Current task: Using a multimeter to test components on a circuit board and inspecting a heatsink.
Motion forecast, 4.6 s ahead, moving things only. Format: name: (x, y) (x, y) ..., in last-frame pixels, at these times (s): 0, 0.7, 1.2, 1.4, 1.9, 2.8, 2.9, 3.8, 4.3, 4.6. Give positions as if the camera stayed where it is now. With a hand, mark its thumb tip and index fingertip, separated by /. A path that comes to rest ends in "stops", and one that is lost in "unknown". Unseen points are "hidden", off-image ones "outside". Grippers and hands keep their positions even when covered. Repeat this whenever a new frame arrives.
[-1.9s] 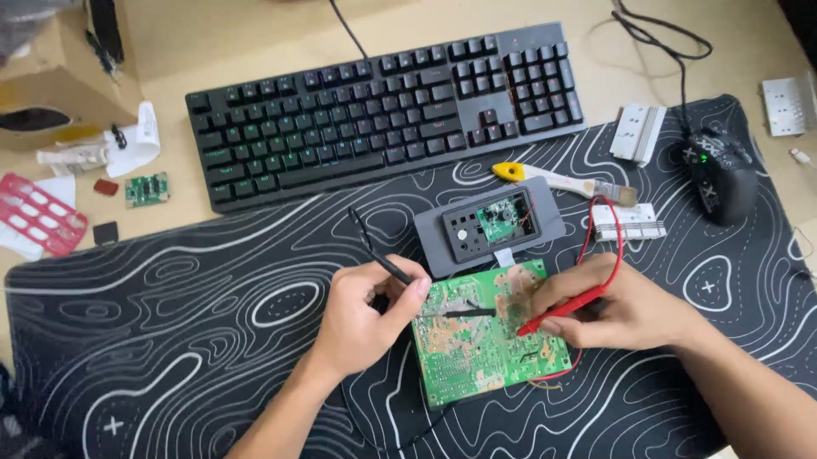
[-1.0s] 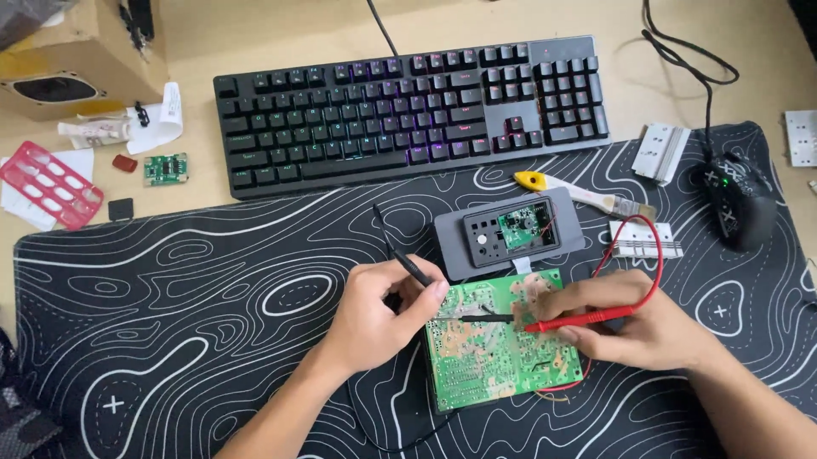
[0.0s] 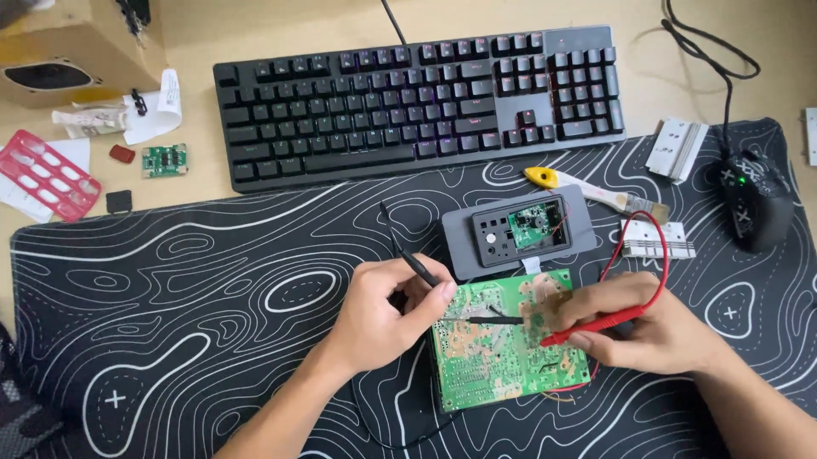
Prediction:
red multimeter probe: (594, 326) (590, 322) (592, 307) (600, 297) (599, 296) (776, 268) (772, 269) (774, 270) stops
right hand: (566, 340)/(554, 334) (567, 342)/(550, 334) (571, 327)/(544, 314) (575, 313)/(551, 308) (575, 315)/(554, 307) (756, 201)/(808, 233) (741, 204)/(793, 228) stops

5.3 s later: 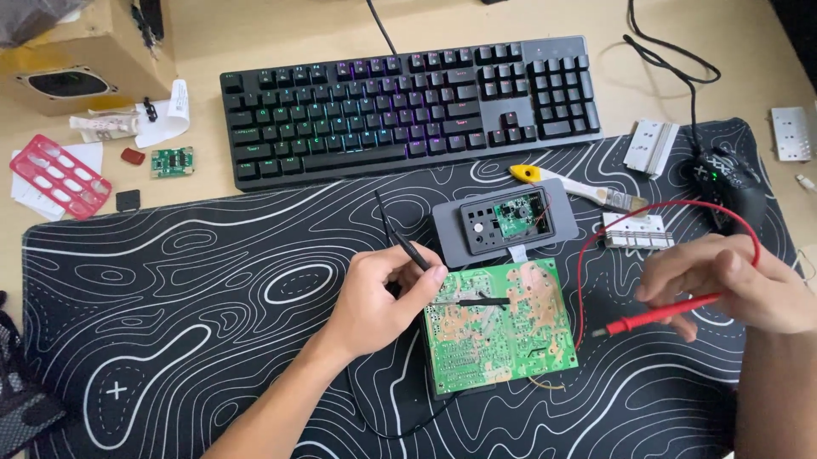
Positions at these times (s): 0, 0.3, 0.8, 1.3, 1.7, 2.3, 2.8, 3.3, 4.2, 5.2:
red multimeter probe: (664, 312) (712, 273) (746, 215) (682, 231) (677, 264) (565, 328) (643, 311) (572, 337) (588, 299) (569, 283)
black multimeter probe: (414, 254) (415, 254) (408, 253) (414, 253) (410, 248) (425, 235) stops
silver finned heatsink: (636, 231) (636, 231) (636, 231) (633, 235) (642, 284) (517, 347) (509, 336) (481, 319) (495, 345) (491, 370)
left hand: (440, 271)/(442, 285) (441, 270)/(441, 286) (439, 268)/(444, 275) (441, 267)/(445, 275) (438, 273)/(444, 280) (556, 400)/(542, 304) (533, 422)/(512, 281) (518, 373)/(471, 268) (490, 412)/(488, 274) (471, 440)/(500, 283)
right hand: (713, 261)/(642, 299) (717, 292)/(706, 268) (730, 186)/(717, 217) (638, 262)/(659, 250) (671, 304)/(642, 291) (525, 364)/(530, 349) (642, 285)/(603, 311) (569, 353)/(552, 332) (606, 297)/(572, 283) (579, 274)/(557, 280)

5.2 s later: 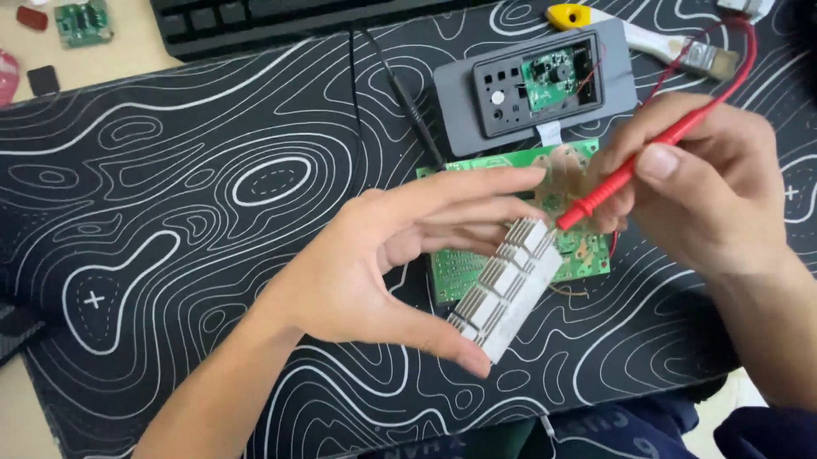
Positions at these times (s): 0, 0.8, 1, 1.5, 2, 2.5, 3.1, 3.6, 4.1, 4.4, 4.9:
red multimeter probe: (623, 175) (600, 171) (600, 172) (629, 106) (647, 120) (656, 136) (662, 118) (651, 118) (684, 134) (642, 197) (610, 214)
silver finned heatsink: (506, 289) (498, 274) (493, 270) (492, 140) (506, 158) (503, 162) (501, 163) (516, 168) (509, 160) (503, 150) (491, 152)
left hand: (474, 378)/(526, 176) (469, 352)/(522, 176) (460, 344)/(513, 166) (456, 167)/(445, 134) (464, 180)/(457, 144) (465, 185)/(457, 153) (477, 198)/(464, 162) (481, 206)/(474, 172) (484, 198)/(463, 162) (476, 183)/(461, 146) (463, 176)/(457, 134)
right hand: (641, 161)/(606, 172) (594, 143)/(607, 200) (601, 144)/(605, 189) (653, 89)/(632, 114) (674, 98)/(634, 117) (687, 130)/(650, 117) (680, 119)/(662, 100) (677, 101)/(655, 102) (653, 154)/(634, 125) (604, 188)/(600, 163) (571, 190)/(573, 177)

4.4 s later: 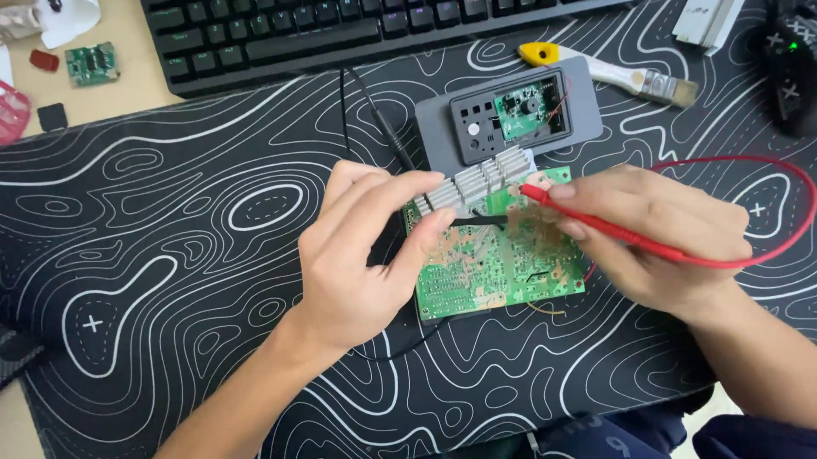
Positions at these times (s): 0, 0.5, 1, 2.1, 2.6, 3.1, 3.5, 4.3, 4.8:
red multimeter probe: (600, 224) (572, 240) (549, 257) (540, 247) (560, 238) (604, 156) (581, 180) (662, 106) (557, 280)
silver finned heatsink: (475, 184) (459, 186) (454, 189) (440, 183) (460, 201) (466, 187) (486, 200) (550, 142) (550, 142)
left hand: (449, 214)/(434, 182) (435, 209)/(429, 172) (432, 203)/(428, 169) (423, 198)/(420, 168) (438, 219)/(442, 185) (440, 211)/(446, 169) (460, 220)/(452, 182) (481, 314)/(461, 193) (510, 362)/(502, 271)
right hand: (568, 217)/(561, 194) (538, 219)/(537, 207) (520, 237)/(516, 227) (507, 224)/(504, 218) (522, 234)/(516, 212) (570, 160)/(553, 145) (522, 212)/(524, 173) (624, 111)/(621, 76) (524, 309)/(530, 273)

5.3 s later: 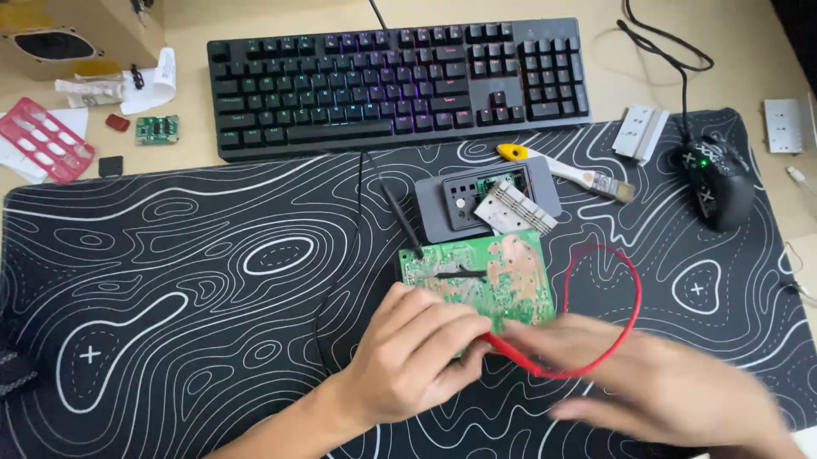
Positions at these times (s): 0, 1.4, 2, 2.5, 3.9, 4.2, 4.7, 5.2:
red multimeter probe: (508, 352) (445, 323) (444, 331) stops
left hand: (490, 338)/(483, 323) (462, 327)/(457, 321) (465, 334)/(458, 328) stops
right hand: (557, 419)/(515, 328) (590, 268)/(592, 258) (545, 284)/(568, 300) (545, 284)/(564, 299) (692, 184)/(698, 148) (692, 183)/(694, 151) (692, 184)/(693, 151) (702, 181)/(705, 150)

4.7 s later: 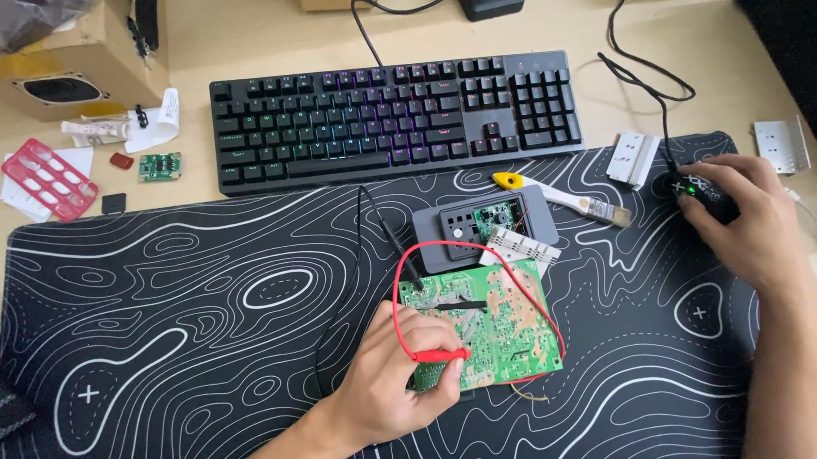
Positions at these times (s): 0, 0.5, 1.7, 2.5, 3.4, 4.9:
red multimeter probe: (439, 356) (438, 355) (445, 348) (592, 302) (530, 378) (457, 369)
left hand: (460, 358)/(453, 351) (459, 360)/(454, 352) (463, 349)/(462, 339) (463, 350)/(466, 322) (508, 394)/(490, 357) (471, 366)/(464, 360)
right hand: (685, 201)/(685, 169) (695, 198)/(696, 168) (611, 235)/(606, 219) (596, 316)/(594, 294) (510, 383)/(504, 363) (697, 208)/(688, 182)

